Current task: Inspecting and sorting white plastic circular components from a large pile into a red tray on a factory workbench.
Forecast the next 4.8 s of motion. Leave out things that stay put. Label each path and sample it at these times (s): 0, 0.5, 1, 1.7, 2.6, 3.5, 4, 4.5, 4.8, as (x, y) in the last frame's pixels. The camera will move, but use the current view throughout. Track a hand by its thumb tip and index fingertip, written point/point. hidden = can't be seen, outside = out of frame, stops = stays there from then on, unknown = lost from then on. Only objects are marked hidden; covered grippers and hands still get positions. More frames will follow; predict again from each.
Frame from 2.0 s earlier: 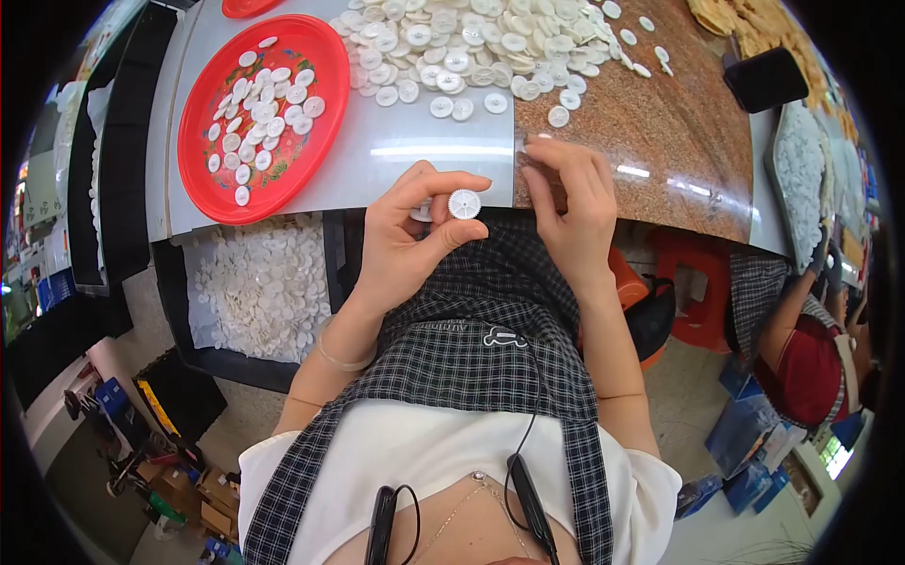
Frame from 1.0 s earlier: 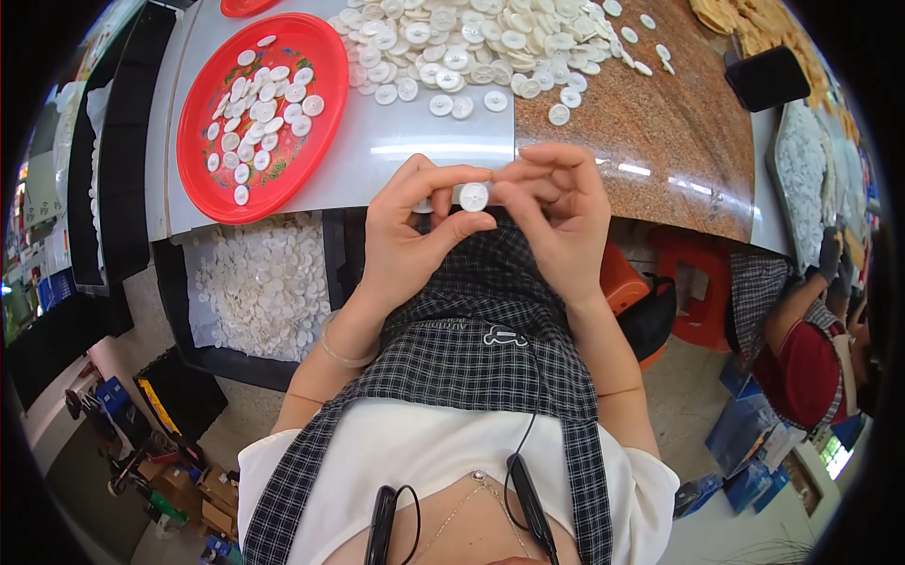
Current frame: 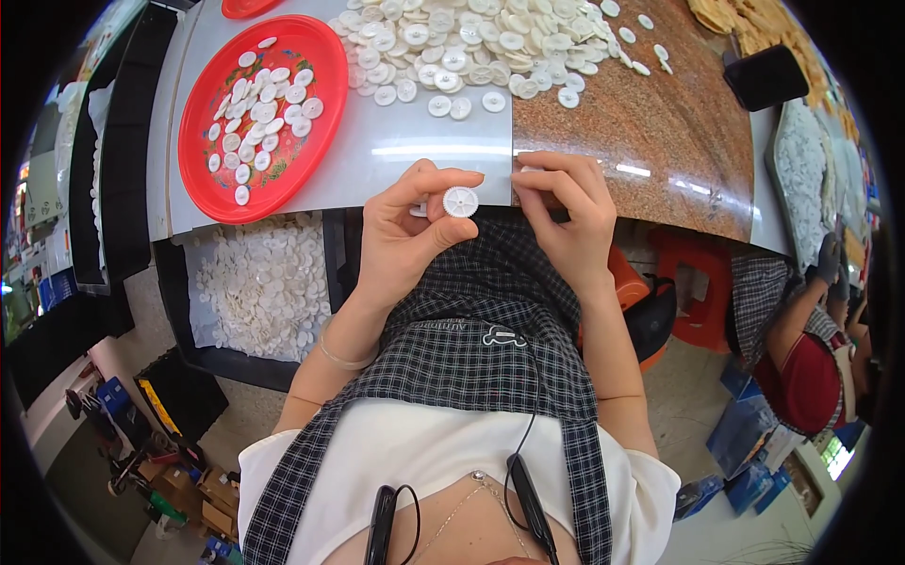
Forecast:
handful of white plastic discs: (419, 210) (469, 240) hidden hidden (393, 213) (438, 241) (438, 227) (446, 241) (451, 251)
white plastic disc: (527, 171) (491, 214) (490, 220) (484, 221) hidden hidden hidden hidden hidden
white plastic disc: (493, 102) (493, 102) (493, 102) (493, 102) (485, 172) (455, 203) (436, 205) hidden hidden
white plastic disc: (440, 106) (440, 106) (440, 106) (440, 106) (440, 106) (441, 110) (460, 153) (482, 205) (478, 213)
left hand: (481, 233)/(474, 179) (456, 199)/(519, 216) (459, 207)/(509, 209) (456, 198)/(501, 206) (427, 205)/(436, 191) (419, 186)/(484, 214) (433, 195)/(462, 200) (441, 181)/(479, 203) (449, 186)/(500, 224)
right hand: (525, 188)/(520, 176) (483, 242)/(529, 145) (477, 248)/(509, 143) (460, 261)/(508, 147) (493, 211)/(493, 185) (470, 155)/(448, 128) (483, 184)/(476, 164) (495, 192)/(521, 151) (534, 173)/(539, 160)

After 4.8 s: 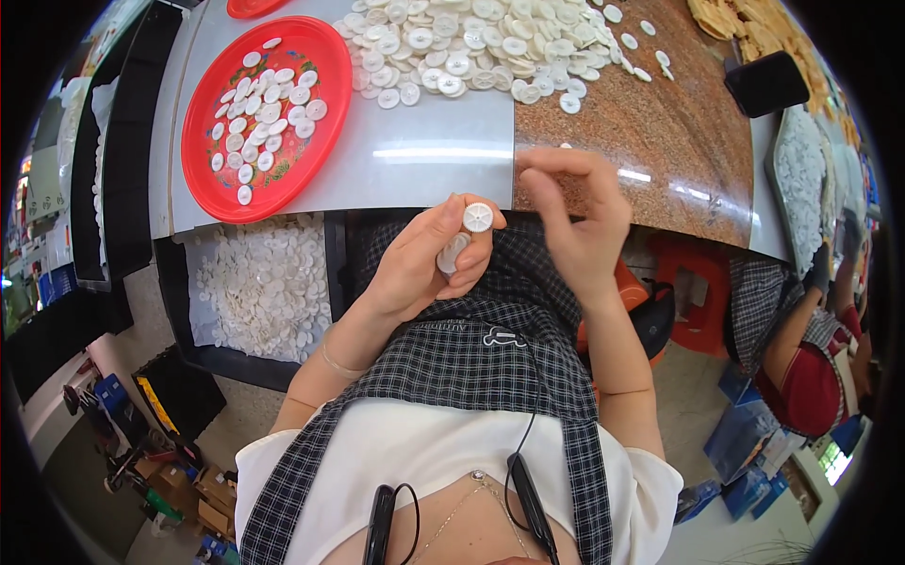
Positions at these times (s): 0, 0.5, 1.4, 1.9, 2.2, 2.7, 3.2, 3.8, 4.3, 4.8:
handful of white plastic discs: (451, 254) (447, 251) (459, 255) (454, 244) (455, 249) (454, 247) (441, 247) stops
white plastic disc: (566, 147) (557, 153) (477, 223) (466, 213) hidden hidden hidden hidden hidden hidden
white plastic disc: hidden hidden hidden (545, 145) (543, 148) (495, 224) (475, 219) (477, 221) (472, 218) (464, 211)
white plastic disc: hidden hidden hidden (497, 150) (497, 150) (497, 150) (508, 164) (520, 180) (512, 203) (506, 213)
left hand: (449, 191)/(499, 228) (439, 188)/(494, 222) (450, 205)/(505, 231) (442, 194)/(492, 208) (449, 191)/(470, 237) (496, 237)/(510, 218) (489, 239)/(479, 202) (493, 243)/(482, 204) (492, 238)/(474, 198) (483, 230)/(475, 200)
right hand: (533, 177)/(538, 165) (552, 165)/(561, 160) (523, 139)/(541, 90) (543, 176)/(563, 139) (541, 161)/(562, 137) (510, 234)/(512, 199) (499, 185)/(495, 169) (520, 199)/(523, 190) (502, 225)/(518, 184) (495, 242)/(514, 188)

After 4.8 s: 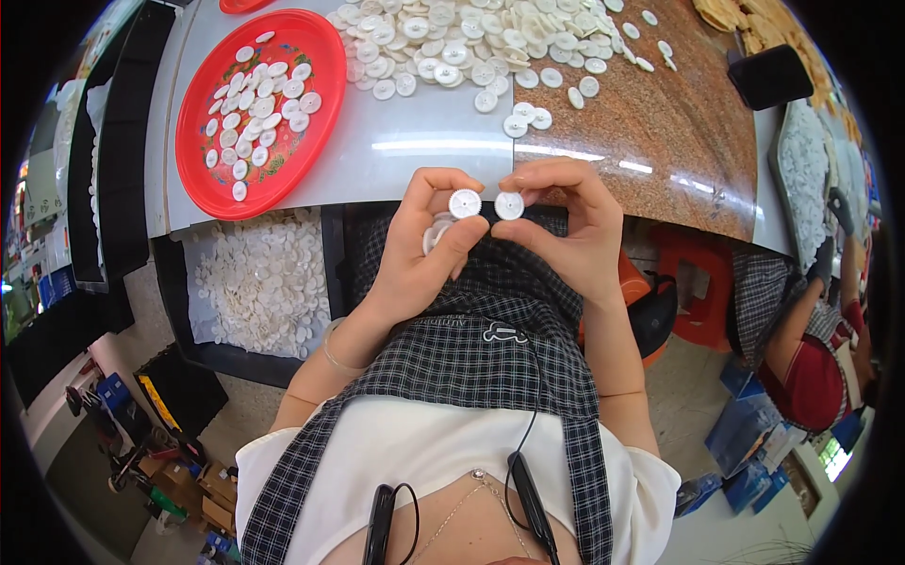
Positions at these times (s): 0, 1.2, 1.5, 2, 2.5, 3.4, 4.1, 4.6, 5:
handful of white plastic discs: (438, 234) (456, 253) (453, 226) (422, 222) (428, 228) (407, 209) (422, 211) (409, 211) (244, 172)
white plastic disc: (542, 119) (544, 146) (499, 220) (474, 208) hidden hidden hidden hidden hidden
white plastic disc: (525, 113) (525, 113) (525, 113) (507, 132) (508, 202) (412, 185) hidden hidden hidden
white plastic disc: (516, 126) (516, 126) (516, 126) (516, 126) (516, 126) hidden (469, 189) (457, 190) hidden
white plastic disc: (486, 100) (486, 100) (486, 100) (486, 100) (486, 100) (486, 100) (486, 100) (491, 114) (505, 150)
left hand: (485, 223)/(476, 191) (468, 198)/(469, 233) (488, 223)/(503, 206) (485, 237)/(475, 192) (423, 184)/(455, 188) (431, 200)/(433, 171) (481, 217)/(469, 174) (466, 213)/(454, 170) (295, 134)/(264, 101)
right hand: (498, 235)/(517, 179) (536, 149)/(552, 124) (493, 233)/(515, 164) (520, 162)/(515, 134) (511, 200)/(524, 181) (485, 201)/(475, 173) (487, 187)/(516, 161) (499, 152)/(489, 129) (511, 164)/(515, 146)

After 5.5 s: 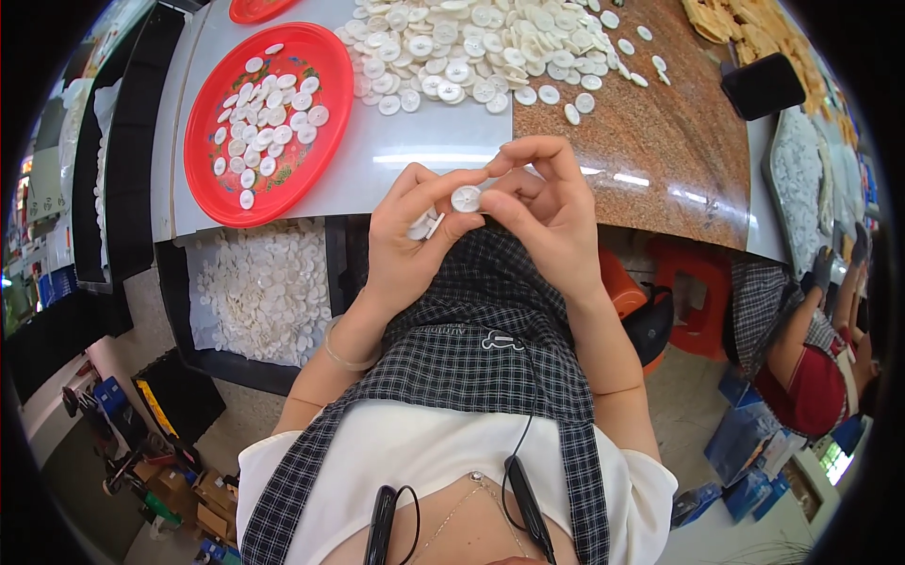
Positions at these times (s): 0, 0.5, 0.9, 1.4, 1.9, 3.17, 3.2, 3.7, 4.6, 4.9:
handful of white plastic discs: (424, 225) (428, 228) (435, 222) (449, 217) (454, 225) (445, 220) (446, 220) (388, 229) hidden hidden
white plastic disc: (549, 95) (519, 126) (516, 134) stops
white plastic disc: (571, 113) (552, 145) (536, 172) (491, 207) hidden (473, 211) (474, 210) (405, 217) hidden hidden
white plastic disc: (584, 103) (584, 103) (584, 103) (584, 103) (584, 103) (592, 181) (591, 181) (578, 171) (583, 167) (569, 175)
left hand: (483, 221)/(478, 173) (487, 227)/(480, 185) (486, 225)/(486, 189) (483, 216)/(477, 202) (485, 222)/(480, 201) (484, 234)/(480, 197) (485, 234)/(480, 196) (406, 238)/(420, 209) (268, 268)/(244, 251) (256, 290)/(231, 288)
right hand: (492, 197)/(507, 150) (544, 147)/(541, 128) (532, 188)/(541, 181) (497, 224)/(509, 210) (475, 221)/(478, 207) (591, 183)/(600, 167) (590, 183)/(598, 166) (570, 174)/(576, 159) (576, 164)/(580, 150) (581, 172)/(583, 160)

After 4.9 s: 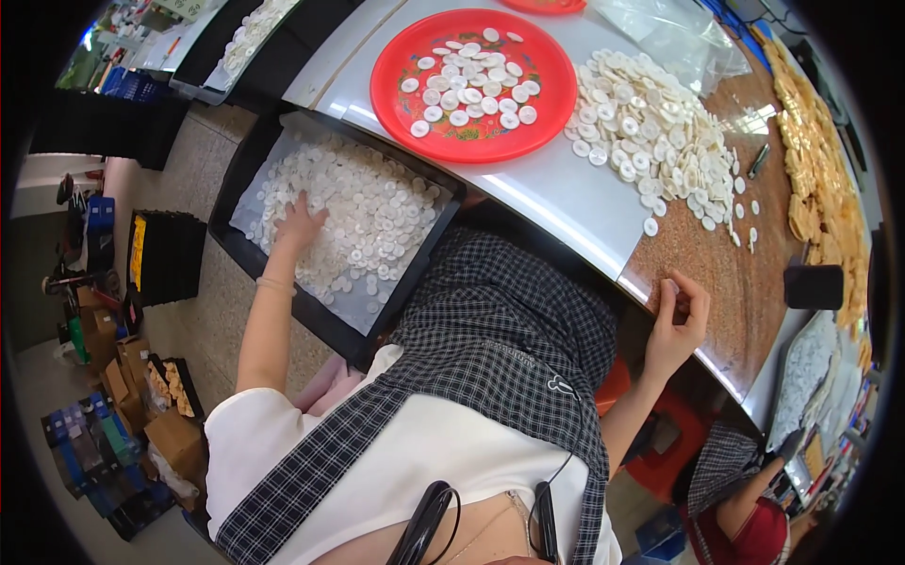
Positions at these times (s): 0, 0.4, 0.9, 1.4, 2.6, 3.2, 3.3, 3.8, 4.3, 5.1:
white plastic disc: (665, 280) (651, 279) (603, 267) (577, 236) (617, 274) (590, 265) (593, 270) stops
left hand: (324, 209)/(300, 191) (400, 254)/(396, 217) (590, 284)/(609, 259) (566, 235)/(578, 227) (609, 266)/(617, 270) (583, 267)/(596, 256) (587, 276)/(599, 261) (585, 285)/(599, 271) stops
right hand: (670, 283)/(676, 275) (650, 284)/(658, 271) (607, 269)/(627, 254) (720, 186)/(741, 179) (679, 258)/(692, 251) (615, 248)/(630, 243) (618, 249)/(631, 246) (622, 253)/(633, 254) stops

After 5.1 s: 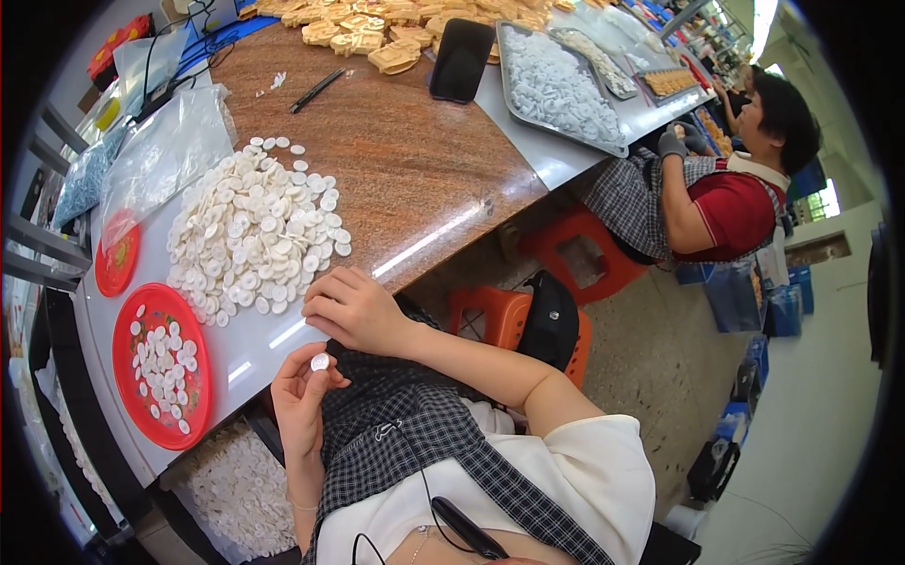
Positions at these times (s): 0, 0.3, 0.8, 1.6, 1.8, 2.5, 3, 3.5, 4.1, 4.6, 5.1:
white plastic disc: (320, 362) (321, 366) (335, 362) (290, 361) (164, 381) hidden hidden hidden hidden hidden hidden
white plastic disc: hidden hidden hidden hidden hidden (278, 307) (293, 313) (292, 359) (283, 362) (282, 360) hidden
white plastic disc: hidden hidden hidden hidden hidden hidden hidden (296, 295) (297, 298) (289, 309) (290, 353)
left hand: (323, 368)/(321, 344) (328, 373)/(323, 346) (350, 377)/(331, 347) (300, 372)/(274, 345) (181, 377)/(150, 375) (319, 373)/(294, 350) (318, 372)/(294, 348) (295, 370)/(304, 344) (282, 375)/(299, 348) (288, 374)/(298, 346) (279, 360)/(281, 342)
right hand: (316, 322)/(315, 314) (315, 323)/(315, 314) (325, 318)/(317, 308) (350, 334)/(335, 326) (348, 333)/(339, 327) (300, 323)/(291, 308) (304, 319)/(296, 309) (317, 339)/(303, 316) (315, 317)/(307, 304) (305, 314)/(302, 301) (303, 362)/(289, 324)

